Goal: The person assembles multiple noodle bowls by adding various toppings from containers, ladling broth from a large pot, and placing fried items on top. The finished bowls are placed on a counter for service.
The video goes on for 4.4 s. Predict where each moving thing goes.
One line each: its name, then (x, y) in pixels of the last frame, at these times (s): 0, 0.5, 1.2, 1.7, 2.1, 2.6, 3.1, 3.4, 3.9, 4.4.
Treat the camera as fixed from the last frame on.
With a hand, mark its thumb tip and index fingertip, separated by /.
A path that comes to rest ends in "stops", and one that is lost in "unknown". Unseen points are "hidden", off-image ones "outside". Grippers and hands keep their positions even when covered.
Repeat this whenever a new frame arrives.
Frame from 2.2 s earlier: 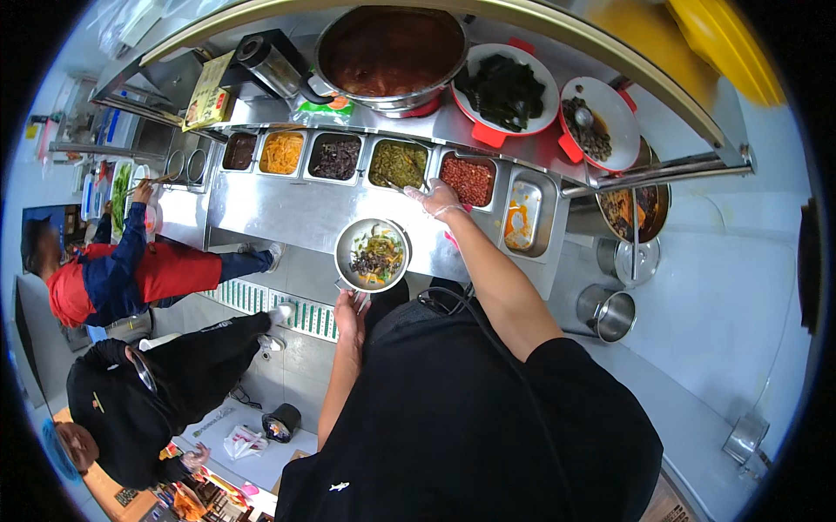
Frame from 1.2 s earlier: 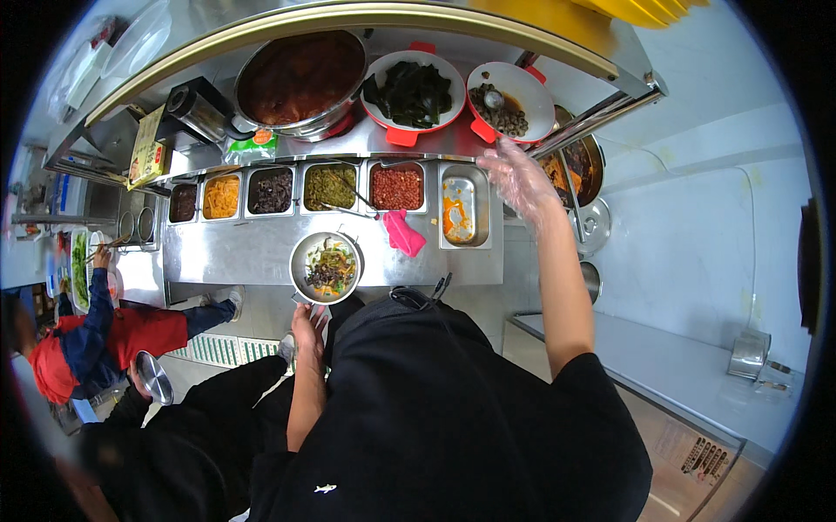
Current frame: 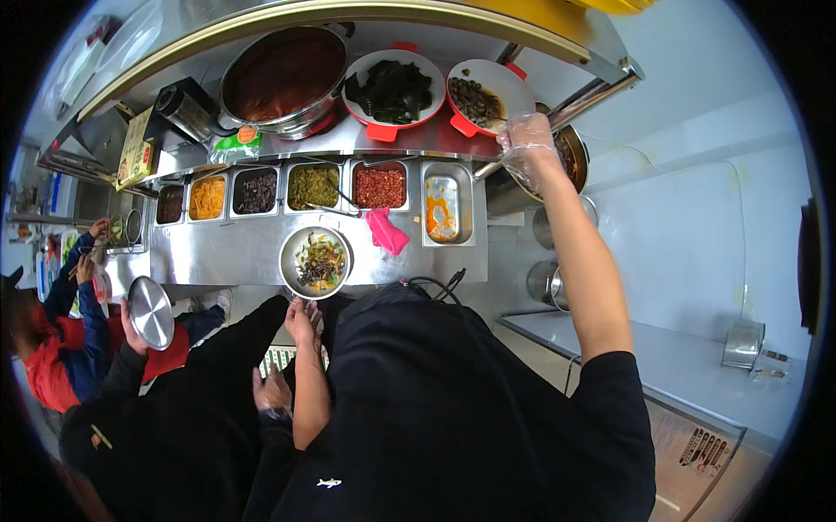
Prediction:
steel noodle bowl with handles: (315, 262) (316, 264) (343, 270) (371, 267) (370, 263) (376, 262) (378, 265) (377, 274) (376, 271) (377, 262)
metal spoon: (496, 120) (483, 123) (506, 116) (492, 135) (506, 138) (418, 242) (394, 179) (390, 181) (391, 191) (401, 251)
left hand: (298, 299)/(303, 299) (300, 303)/(305, 302) (326, 312)/(334, 307) (358, 308)/(364, 307) (367, 309)/(375, 305) (377, 306)/(382, 303) (379, 308)/(386, 304) (381, 319)/(386, 316) (377, 317)/(382, 312) (378, 307)/(383, 302)
right hand: (503, 125)/(507, 131) (487, 130)/(485, 133) (513, 130)/(514, 136) (500, 143)/(493, 147) (521, 147)/(514, 157) (443, 251)/(447, 251) (438, 200)/(441, 202) (405, 195)/(408, 197) (398, 197)/(404, 199) (438, 248)/(441, 252)

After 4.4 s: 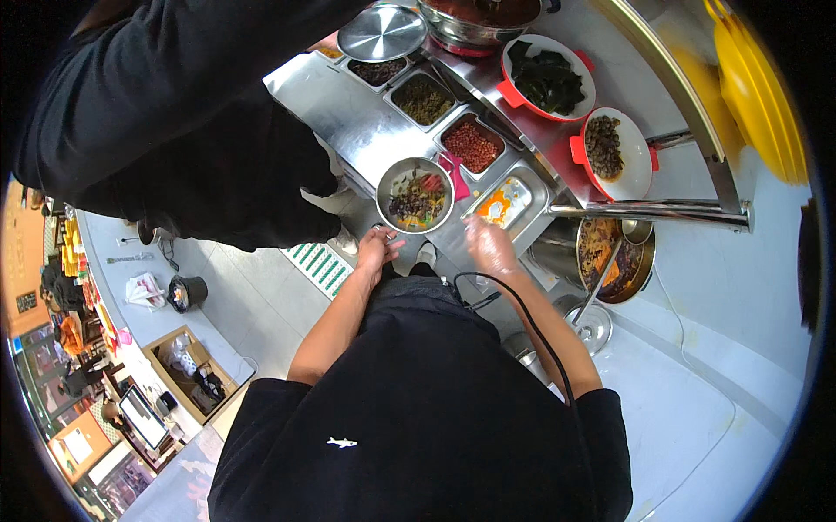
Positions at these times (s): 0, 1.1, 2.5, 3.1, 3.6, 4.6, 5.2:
steel noodle bowl with handles: (415, 196) (405, 223) (443, 225) (430, 223) stops
metal spoon: (441, 198) (469, 146) stops
long-handled steel ladle: (636, 228) (636, 228) (621, 232) (625, 251) (635, 264) (638, 230) (622, 248)
left hand: (382, 230)/(389, 230) (380, 248)/(378, 250) (411, 243)/(412, 244) (407, 251)/(404, 250) (410, 252)/(407, 249) (412, 253)/(408, 255) (414, 255)/(409, 257)
right hand: (471, 227)/(471, 233) (510, 214)/(505, 214) (579, 290)/(568, 305) (594, 318)/(588, 335) (606, 324)/(601, 342) (609, 289)/(601, 306) (597, 313)/(591, 332)

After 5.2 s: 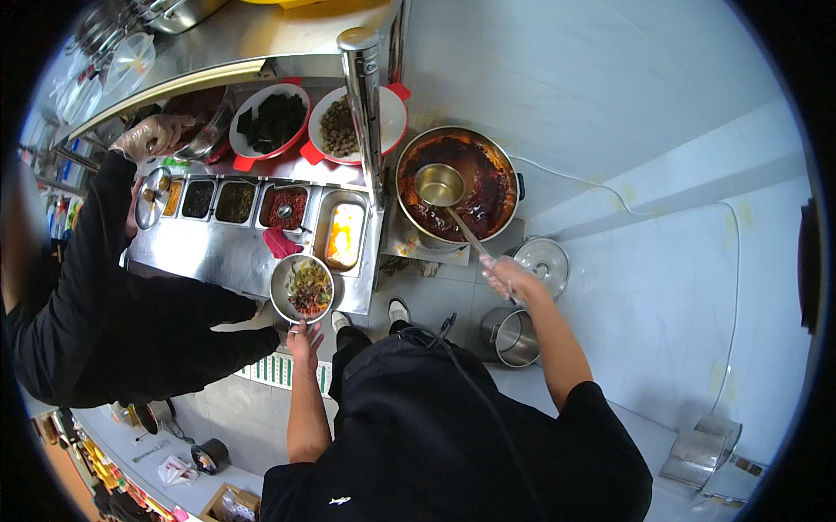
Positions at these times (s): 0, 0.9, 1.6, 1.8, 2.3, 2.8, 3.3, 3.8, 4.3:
long-handled steel ladle: (439, 185) (433, 172) (443, 198) (429, 168) (461, 191) (459, 159) (480, 169) (465, 173) (478, 177)
right hand: (482, 256)/(491, 276) (471, 245)/(479, 265) (490, 271)/(498, 293) (467, 236)/(472, 257) (506, 263)/(514, 284) (500, 234)/(509, 243) (514, 242)/(522, 248) (504, 252)/(504, 263) (505, 271)/(507, 285)

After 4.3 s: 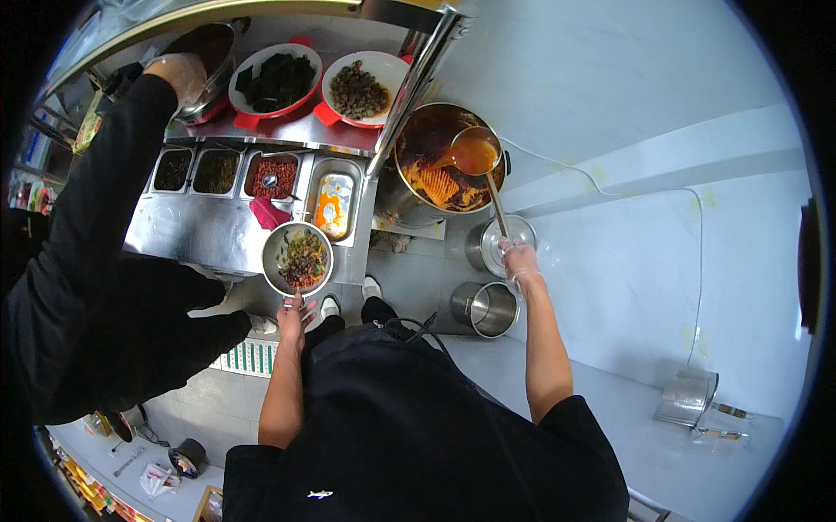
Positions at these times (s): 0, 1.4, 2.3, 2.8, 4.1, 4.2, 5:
long-handled steel ladle: (475, 151) (423, 194) (325, 227) (324, 224) (317, 229) (317, 231) (311, 243)
right hand: (500, 239)/(501, 252) (459, 304)/(454, 320) (406, 322)/(420, 329) (407, 319)/(422, 326) (399, 326)/(412, 331) (393, 331)/(408, 342) (397, 338)/(415, 338)

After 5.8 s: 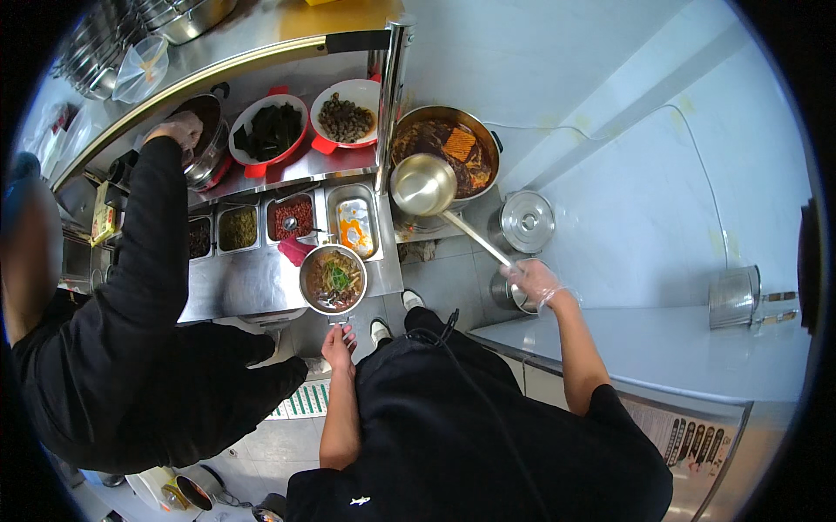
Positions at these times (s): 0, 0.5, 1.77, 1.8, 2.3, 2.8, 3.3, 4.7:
long-handled steel ladle: (423, 185) (428, 149) (451, 138) (455, 141) (435, 134) (438, 155) (465, 138) (458, 139)
right hand: (503, 269)/(518, 284) (482, 198)/(493, 217) (508, 178)/(525, 194) (514, 178)/(533, 194) (487, 174)/(501, 191) (495, 190)/(512, 205) (513, 179)/(523, 194) (508, 187)/(511, 188)

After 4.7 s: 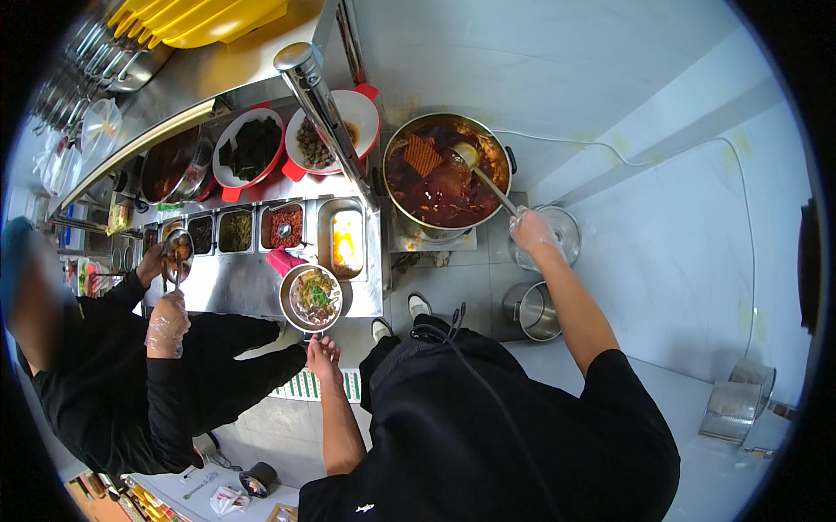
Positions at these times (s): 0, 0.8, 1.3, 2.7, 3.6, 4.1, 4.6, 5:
long-handled steel ladle: (462, 157) (464, 151) (464, 154) (462, 154) (440, 176) (450, 168) (449, 152) (421, 164)
right hand: (514, 218)/(519, 219) (512, 211)/(518, 214) (517, 213)/(523, 216) (528, 229)/(533, 239) (511, 234)/(522, 252) (513, 227)/(526, 238) (504, 212)/(518, 225) (491, 225)/(502, 236)

